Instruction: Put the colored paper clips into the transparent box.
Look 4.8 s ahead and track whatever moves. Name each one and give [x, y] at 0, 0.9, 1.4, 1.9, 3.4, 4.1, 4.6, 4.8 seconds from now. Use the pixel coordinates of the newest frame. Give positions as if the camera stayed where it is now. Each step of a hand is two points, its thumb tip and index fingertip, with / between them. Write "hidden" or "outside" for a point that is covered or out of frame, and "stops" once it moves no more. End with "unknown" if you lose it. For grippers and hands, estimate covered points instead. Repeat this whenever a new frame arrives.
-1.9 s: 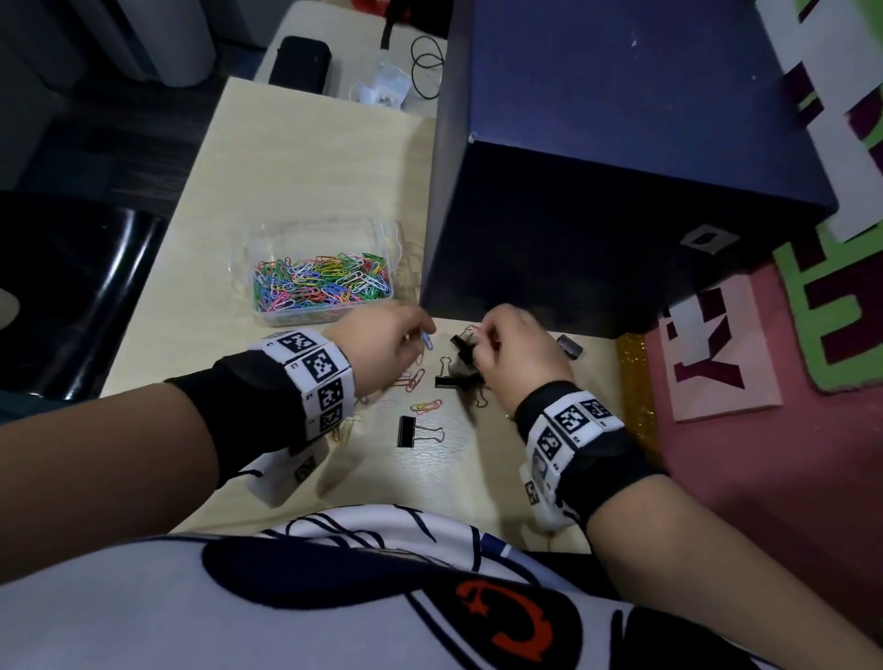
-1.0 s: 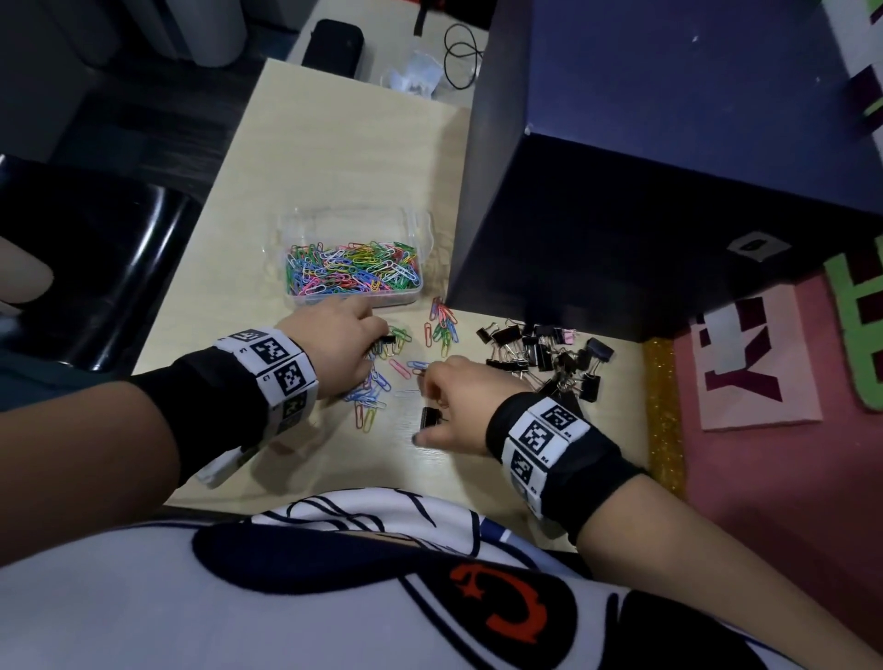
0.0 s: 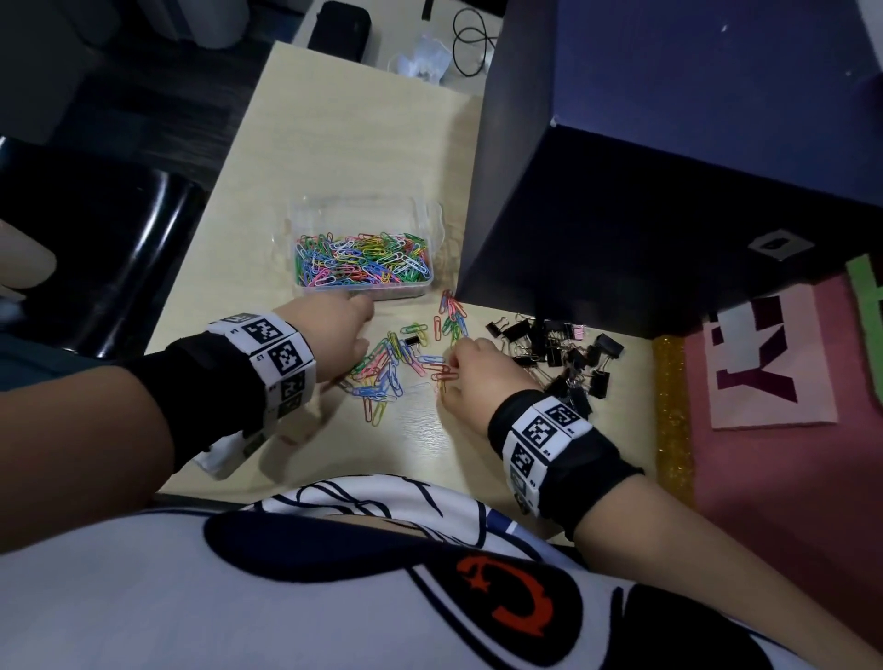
bunch of colored paper clips: [390, 367] [391, 370] [400, 370] [404, 382] [384, 367] [385, 368] [371, 367] [384, 364]
left hand: [366, 335]/[365, 315] [350, 371]/[360, 350] [363, 327]/[376, 292] [376, 358]/[402, 338] [370, 330]/[366, 321] [353, 377]/[361, 334] [351, 360]/[346, 348] [332, 348]/[346, 341]
right hand: [447, 386]/[449, 359] [467, 327]/[475, 322] [451, 347]/[432, 291] [464, 360]/[435, 329] [406, 318]/[408, 312] [382, 389]/[403, 331] [390, 367]/[392, 355] [412, 353]/[407, 338]

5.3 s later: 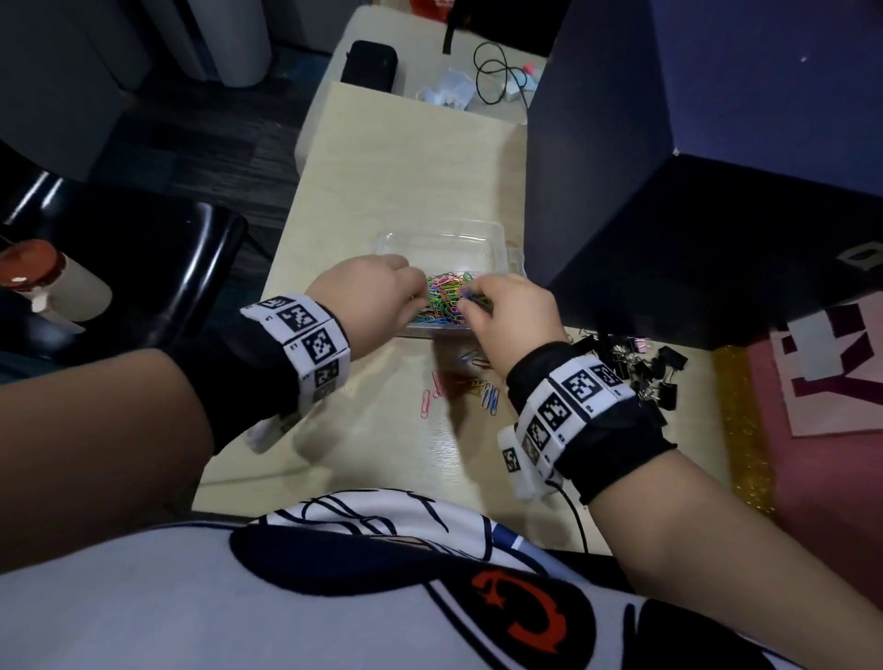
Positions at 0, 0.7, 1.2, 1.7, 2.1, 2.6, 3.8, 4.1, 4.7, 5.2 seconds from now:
left hand: [425, 296]/[420, 291] [401, 342]/[415, 301] [404, 364]/[414, 339] [434, 390]/[431, 368] [424, 367]/[418, 361] [419, 343]/[428, 325] [434, 292]/[422, 289] [435, 297]/[432, 288] [411, 367]/[415, 368] [396, 353]/[394, 354]
right hand: [463, 296]/[461, 286] [506, 318]/[476, 288] [523, 334]/[508, 317] [459, 391]/[453, 365] [467, 355]/[468, 346] [486, 370]/[499, 341] [462, 319]/[460, 321] [469, 332]/[468, 331] [478, 374]/[468, 358] [429, 374]/[425, 366]

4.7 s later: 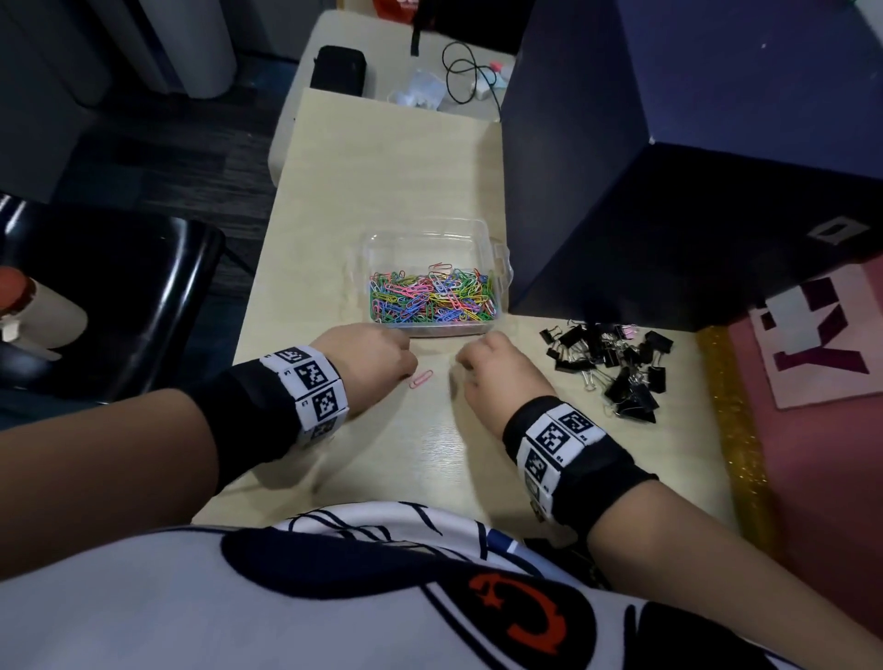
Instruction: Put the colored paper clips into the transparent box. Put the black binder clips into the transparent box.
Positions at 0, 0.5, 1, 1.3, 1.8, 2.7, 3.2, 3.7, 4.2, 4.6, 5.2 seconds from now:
transparent plastic box: [432, 278] [432, 278] [432, 278] [432, 278] [416, 301] [427, 347] [431, 347] [429, 347] [436, 349] [426, 310] [424, 302]
bunch of colored paper clips: [432, 297] [432, 297] [432, 297] [432, 297] [410, 317] [403, 348] [410, 357] [408, 357] [413, 350] [405, 290] [405, 278]
bunch of black binder clips: [613, 363] [613, 363] [613, 363] [613, 363] [613, 363] [613, 363] [613, 363] [613, 363] [613, 363] [613, 363] [589, 378]
left hand: [404, 370]/[408, 370] [387, 357]/[386, 358] [400, 306]/[394, 302] [397, 320]/[393, 312] [340, 314]/[359, 304] [426, 396]/[432, 338] [414, 360]/[418, 300] [410, 372]/[415, 310] [431, 374]/[429, 328] [413, 405]/[424, 387] [389, 362]/[410, 353]
right hand: [471, 372]/[460, 357] [423, 376]/[418, 368] [439, 385]/[445, 370] [456, 293]/[453, 292] [497, 304]/[472, 266] [469, 350]/[473, 349] [440, 332]/[446, 346] [468, 330]/[477, 323] [515, 343]/[520, 320] [519, 332]/[530, 330] [520, 380]/[529, 336]

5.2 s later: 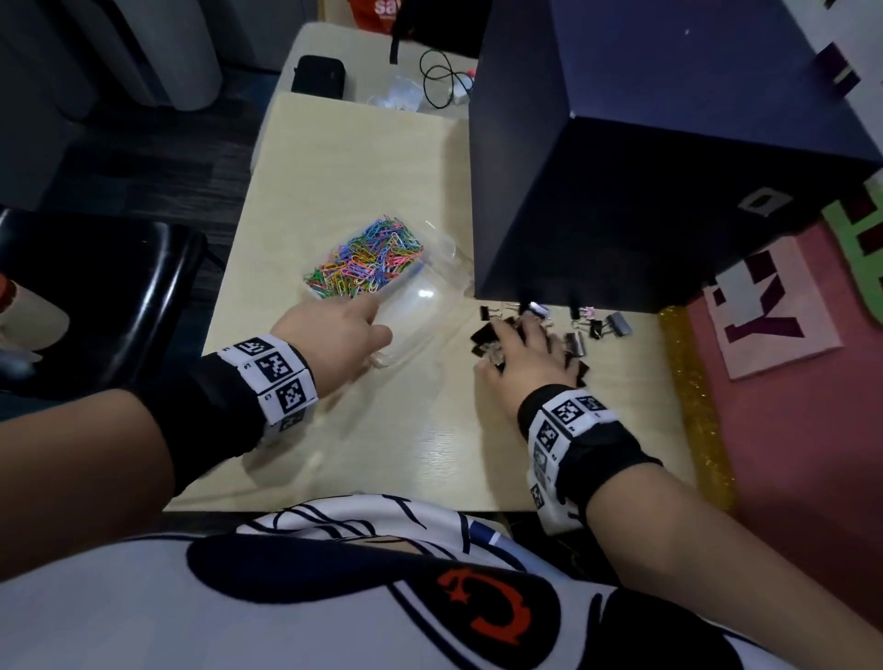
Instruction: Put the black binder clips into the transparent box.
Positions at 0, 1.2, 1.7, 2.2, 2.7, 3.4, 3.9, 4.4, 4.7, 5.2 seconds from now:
transparent plastic box: [388, 286] [387, 276] [387, 276] [383, 273] [404, 306] [406, 310] [405, 309] [402, 302] stops
bunch of colored paper clips: [366, 260] [369, 250] [369, 250] [365, 245] [393, 271] [394, 277] [394, 276] stops
bunch of black binder clips: [533, 343] [499, 358] [461, 369] [461, 369] [461, 369] [461, 369] [461, 369] [461, 369] [480, 370] [475, 373]
black binder clip: hidden hidden [493, 315] [401, 291] [401, 329] [408, 336] [410, 336] [406, 330] [421, 334] [415, 333]
left hand: [353, 342]/[375, 334] [429, 377]/[428, 366] [402, 323]/[415, 301] [383, 339]/[393, 311] [387, 322]/[387, 305] [366, 318]/[384, 302] [365, 318]/[387, 303] [359, 309]/[379, 292] [423, 325]/[420, 318] [442, 356]/[433, 325]
right hand: [484, 360]/[494, 319] [495, 374]/[499, 337] [474, 320]/[476, 308] [434, 275]/[428, 256] [442, 325]/[413, 305] [441, 326]/[441, 319] [451, 332]/[441, 320] [515, 309]/[511, 295] [486, 382]/[520, 338] [493, 380]/[498, 362]

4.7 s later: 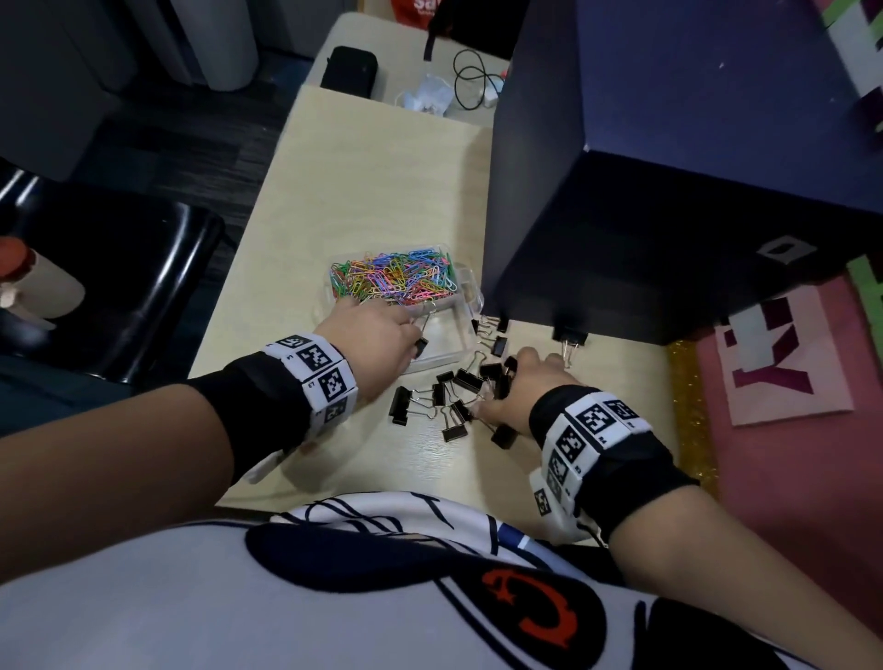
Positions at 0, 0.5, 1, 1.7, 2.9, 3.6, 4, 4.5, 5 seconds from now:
bunch of black binder clips: [470, 394] [467, 394] [473, 390] [470, 392] [471, 390] [469, 386] [479, 381] [447, 334] [447, 334]
black binder clip: [400, 405] [400, 405] [406, 392] [415, 373] hidden hidden hidden hidden hidden
left hand: [420, 339]/[419, 330] [436, 371]/[431, 338] [431, 404]/[422, 394] [426, 378]/[425, 344] [397, 404]/[424, 388] [423, 364]/[420, 347] [403, 418]/[403, 397] [396, 402]/[399, 395] [411, 328]/[403, 311]
right hand: [479, 401]/[520, 359] [487, 399]/[494, 381] [509, 375]/[503, 372] [487, 387]/[515, 351] [488, 415]/[473, 368] [481, 346]/[491, 316] [478, 388]/[511, 353] [504, 379]/[496, 375] [454, 311]/[454, 295]

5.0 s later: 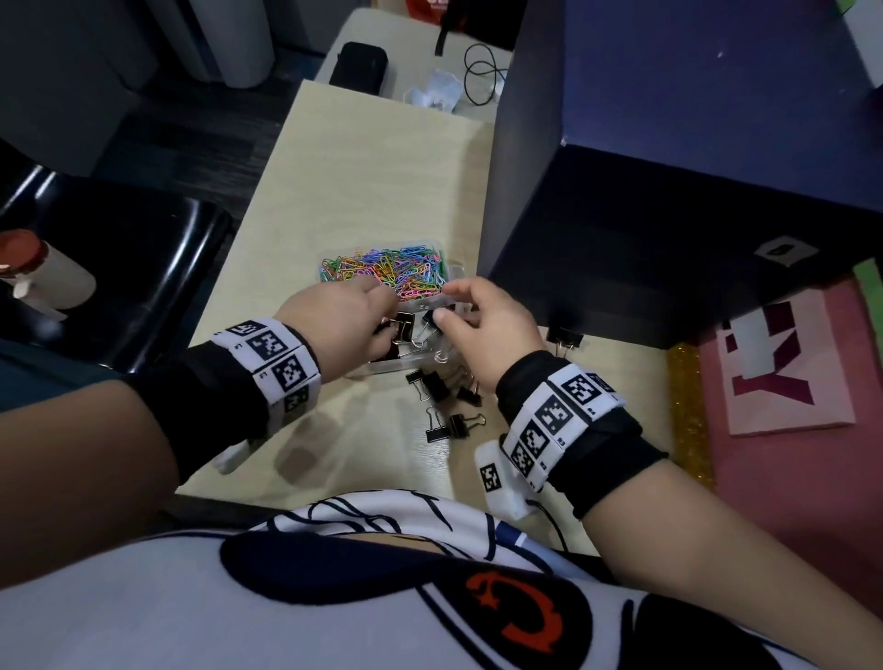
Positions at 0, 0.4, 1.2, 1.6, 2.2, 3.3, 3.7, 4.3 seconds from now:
black binder clip: [564, 337] [564, 337] [564, 337] [531, 353] [494, 357] hidden hidden hidden
left hand: [396, 326]/[390, 308] [421, 402]/[449, 374] [407, 391]/[429, 378] [416, 399]/[427, 381] [393, 342]/[417, 322] [389, 397]/[391, 386] [402, 336]/[392, 313] [425, 442]/[454, 435]
right hand: [439, 309]/[440, 293] [495, 362]/[463, 312] [485, 361]/[472, 350] [516, 357]/[535, 332] [487, 372]/[489, 353] [479, 381]/[490, 357] [486, 385]/[493, 368] [467, 336]/[476, 325]

